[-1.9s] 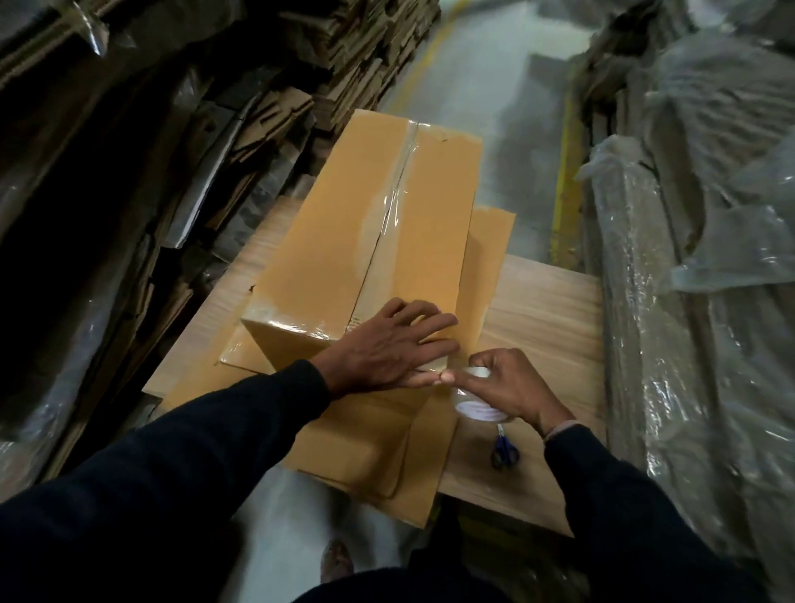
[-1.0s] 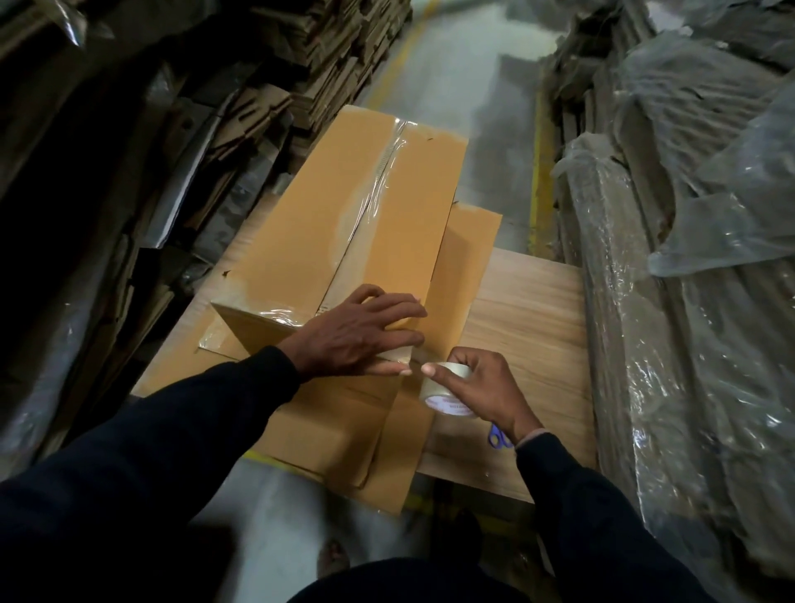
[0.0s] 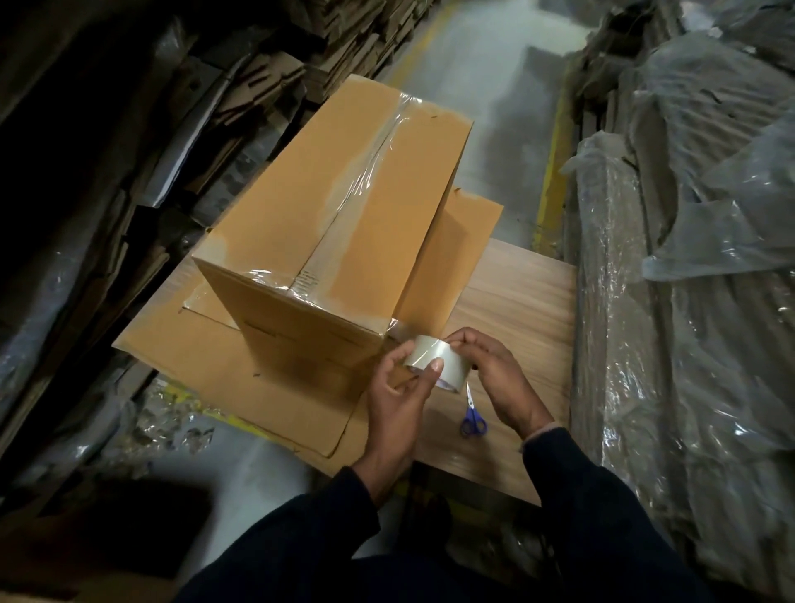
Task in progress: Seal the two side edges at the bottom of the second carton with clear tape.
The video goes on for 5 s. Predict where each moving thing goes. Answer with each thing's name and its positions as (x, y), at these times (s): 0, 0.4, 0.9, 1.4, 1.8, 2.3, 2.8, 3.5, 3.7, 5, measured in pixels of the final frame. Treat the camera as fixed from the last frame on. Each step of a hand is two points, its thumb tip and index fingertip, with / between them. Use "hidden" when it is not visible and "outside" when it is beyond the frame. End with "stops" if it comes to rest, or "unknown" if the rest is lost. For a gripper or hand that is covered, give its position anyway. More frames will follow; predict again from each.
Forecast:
roll of clear tape: (439, 363) (437, 369) (439, 372) (444, 375) (445, 381) (451, 375) (443, 381) (397, 437) (351, 343) (360, 258)
blue-handled scissors: (472, 416) (472, 416) (473, 412) (470, 342) (453, 322) (428, 338) (425, 335) (436, 385) (456, 416) (458, 408)
left hand: (440, 364)/(416, 344) (433, 360)/(419, 347) (427, 362)/(419, 350) (423, 358)/(423, 351) (421, 354)/(423, 350) (422, 353)/(428, 347) (417, 354)/(425, 350) (399, 380)/(405, 385) (330, 290)/(338, 296) (340, 217)/(349, 218)
right hand: (454, 347)/(447, 357) (490, 393)/(485, 388) (470, 428)/(484, 418) (468, 362)/(463, 346) (465, 330)/(451, 314) (440, 337)/(424, 320) (438, 329)/(422, 322) (456, 397)/(446, 394) (458, 428)/(467, 414) (334, 353)/(415, 316)

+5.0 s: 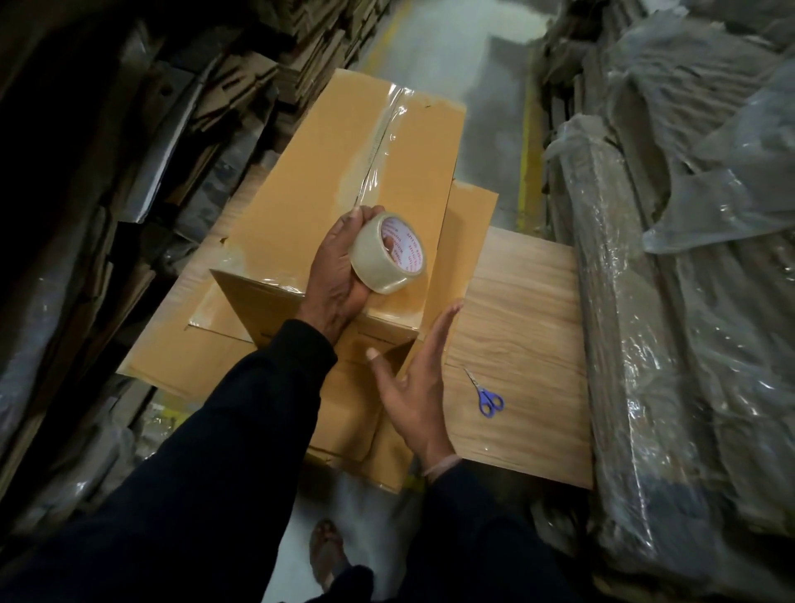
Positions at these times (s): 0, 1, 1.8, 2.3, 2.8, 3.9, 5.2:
brown cardboard carton: (352, 218) (343, 221) (352, 231) (325, 224) (346, 142) (346, 142) (389, 183)
roll of clear tape: (388, 254) (370, 246) (349, 187) (354, 179) (390, 123) (427, 118) (477, 154)
left hand: (364, 213)/(374, 213) (351, 195)/(362, 203) (340, 137)/(351, 146) (371, 131)/(377, 141) (380, 96)/(382, 106) (340, 90)/(344, 99) (432, 119)/(424, 119)
right hand: (369, 354)/(448, 307) (358, 360)/(411, 288) (396, 209)/(432, 190) (377, 232)/(424, 210) (389, 116)/(383, 122) (399, 89)/(426, 85) (483, 107)/(482, 158)

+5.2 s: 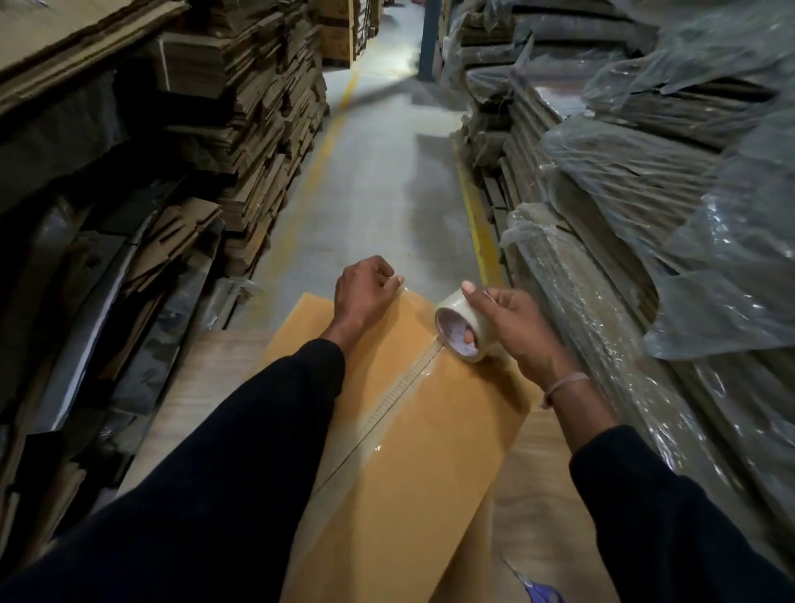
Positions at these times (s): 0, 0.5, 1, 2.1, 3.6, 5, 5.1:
brown cardboard carton: (379, 441) (374, 491) (369, 479) (361, 501) (331, 476) (338, 491) (339, 495)
roll of clear tape: (466, 326) (499, 362) (562, 392) (647, 491) (602, 484) (584, 464) (582, 463)
left hand: (399, 275)/(389, 274) (428, 298)/(418, 295) (427, 298)/(418, 298) (427, 302)/(418, 303) (438, 294)/(418, 317) (556, 452)/(547, 403) (549, 448)/(554, 400)
right hand: (463, 281)/(470, 322) (501, 350)/(498, 359) (562, 363)/(545, 378) (592, 421)/(645, 480) (566, 426)/(608, 484) (560, 416)/(595, 461) (568, 421)/(593, 465)

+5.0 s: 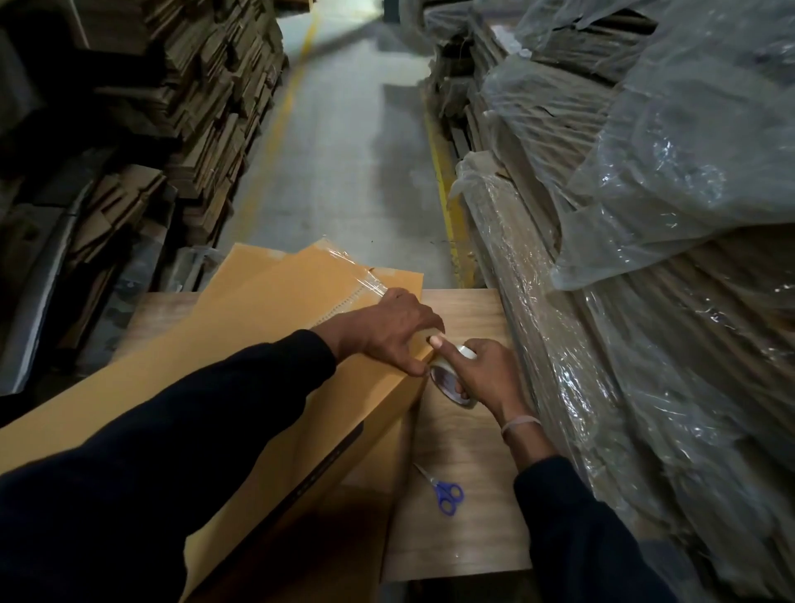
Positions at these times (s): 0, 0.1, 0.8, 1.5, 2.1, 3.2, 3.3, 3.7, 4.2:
brown cardboard carton: (236, 410) (236, 413) (212, 403) (202, 409) stops
roll of clear tape: (453, 377) (453, 377) (438, 421) (446, 424) (440, 416) (442, 421) (441, 421) (435, 427) (442, 423)
blue-handled scissors: (443, 492) (443, 492) (443, 492) (443, 492) (443, 492) (481, 402) (478, 378) (476, 375) (448, 369)
left hand: (430, 368)/(436, 331) (426, 366)/(438, 328) (407, 373)/(431, 352) (438, 427)/(411, 420) (438, 404)/(429, 391) (439, 395)/(432, 391) (438, 394)/(435, 386) (437, 388)/(439, 388) (443, 388)/(441, 389)
right hand: (433, 338)/(465, 374) (441, 343)/(464, 377) (423, 350)/(453, 406) (460, 404)/(450, 418) (464, 458)/(458, 456) (480, 419)/(478, 407) (483, 395)/(477, 380) (489, 391)/(471, 366) (468, 379)/(448, 362)

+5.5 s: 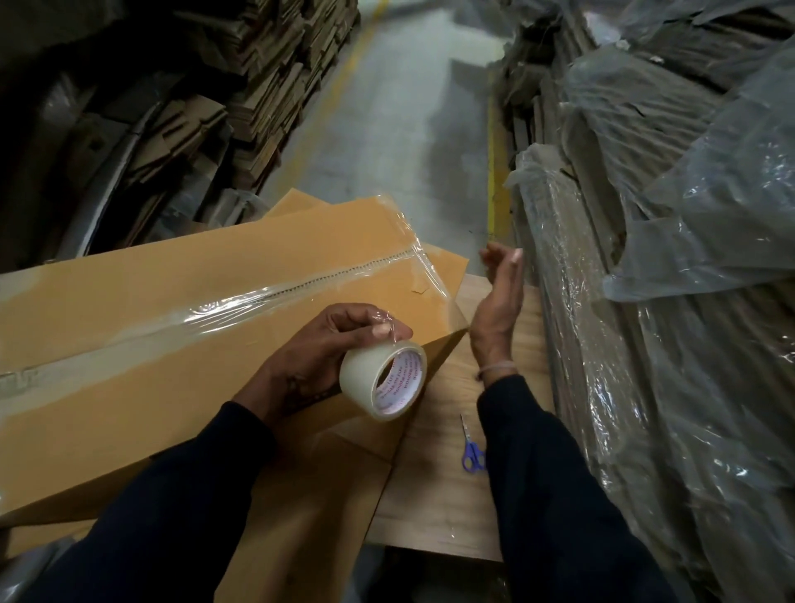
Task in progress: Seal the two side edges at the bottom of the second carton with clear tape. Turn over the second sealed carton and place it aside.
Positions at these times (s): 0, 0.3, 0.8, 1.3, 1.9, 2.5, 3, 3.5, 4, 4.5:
brown cardboard carton: (224, 342) (228, 344) (216, 346) (217, 353) (209, 340) (199, 343) (199, 343) (199, 343) (228, 348) (235, 339)
roll of clear tape: (384, 378) (378, 382) (366, 382) (369, 372) (371, 375) (374, 380) (409, 425) (454, 396) (497, 372) (489, 387)
left hand: (390, 332)/(399, 337) (389, 337)/(397, 350) (393, 339)/(398, 346) (394, 339)/(401, 334) (399, 340)/(406, 341) (401, 346)/(410, 345) (435, 397)/(449, 384) (454, 374)/(471, 353) (436, 354)/(448, 324) (416, 336)/(437, 332)
right hand: (513, 254)/(482, 251) (495, 295)/(444, 291) (417, 250)/(427, 225) (341, 188)/(368, 214) (406, 256)/(423, 232) (460, 326)/(436, 348) (449, 385)/(453, 387) (477, 390)/(492, 377) (497, 371)/(502, 368) (489, 394)/(478, 391)

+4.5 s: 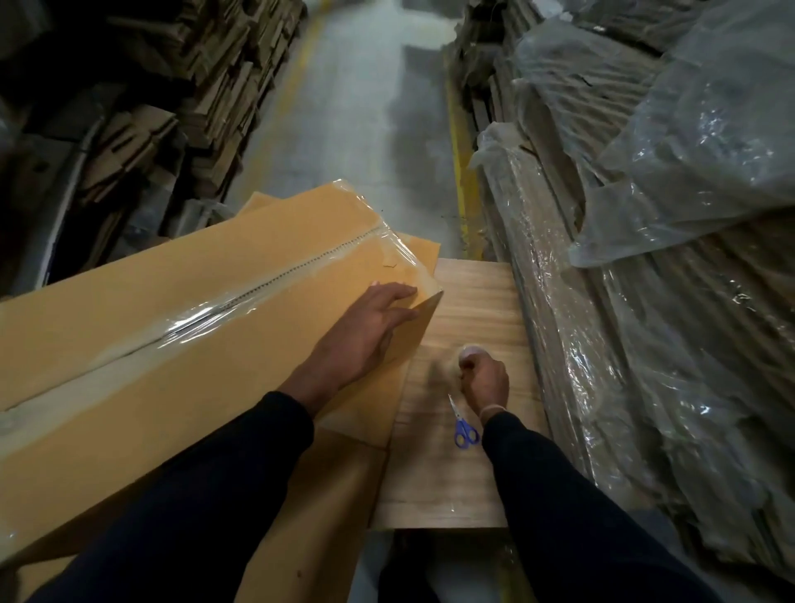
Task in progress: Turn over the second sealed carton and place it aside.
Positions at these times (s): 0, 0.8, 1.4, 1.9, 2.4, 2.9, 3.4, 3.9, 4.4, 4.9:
brown cardboard carton: (211, 348) (268, 326) (266, 300) (282, 173) (259, 170) (256, 99) (242, 136) (274, 255) (273, 284) (241, 292)
roll of clear tape: (471, 364) (456, 377) (440, 390) stops
left hand: (392, 323)/(413, 317) (262, 302)/(260, 259) (250, 264)/(169, 195) (225, 212)/(129, 163) (161, 122)/(45, 83) (50, 95)/(69, 112) (84, 69)/(39, 71) (195, 287)/(160, 274) (220, 397)/(203, 369) (238, 408)/(237, 420)
right hand: (472, 371)/(461, 370) (365, 269)/(423, 243) (311, 257)/(376, 236) (308, 204)/(383, 143) (296, 179)/(379, 129) (311, 203)/(365, 155) (300, 134)/(346, 130) (320, 309)/(355, 295) (318, 397)/(348, 372) (307, 385)/(386, 325)

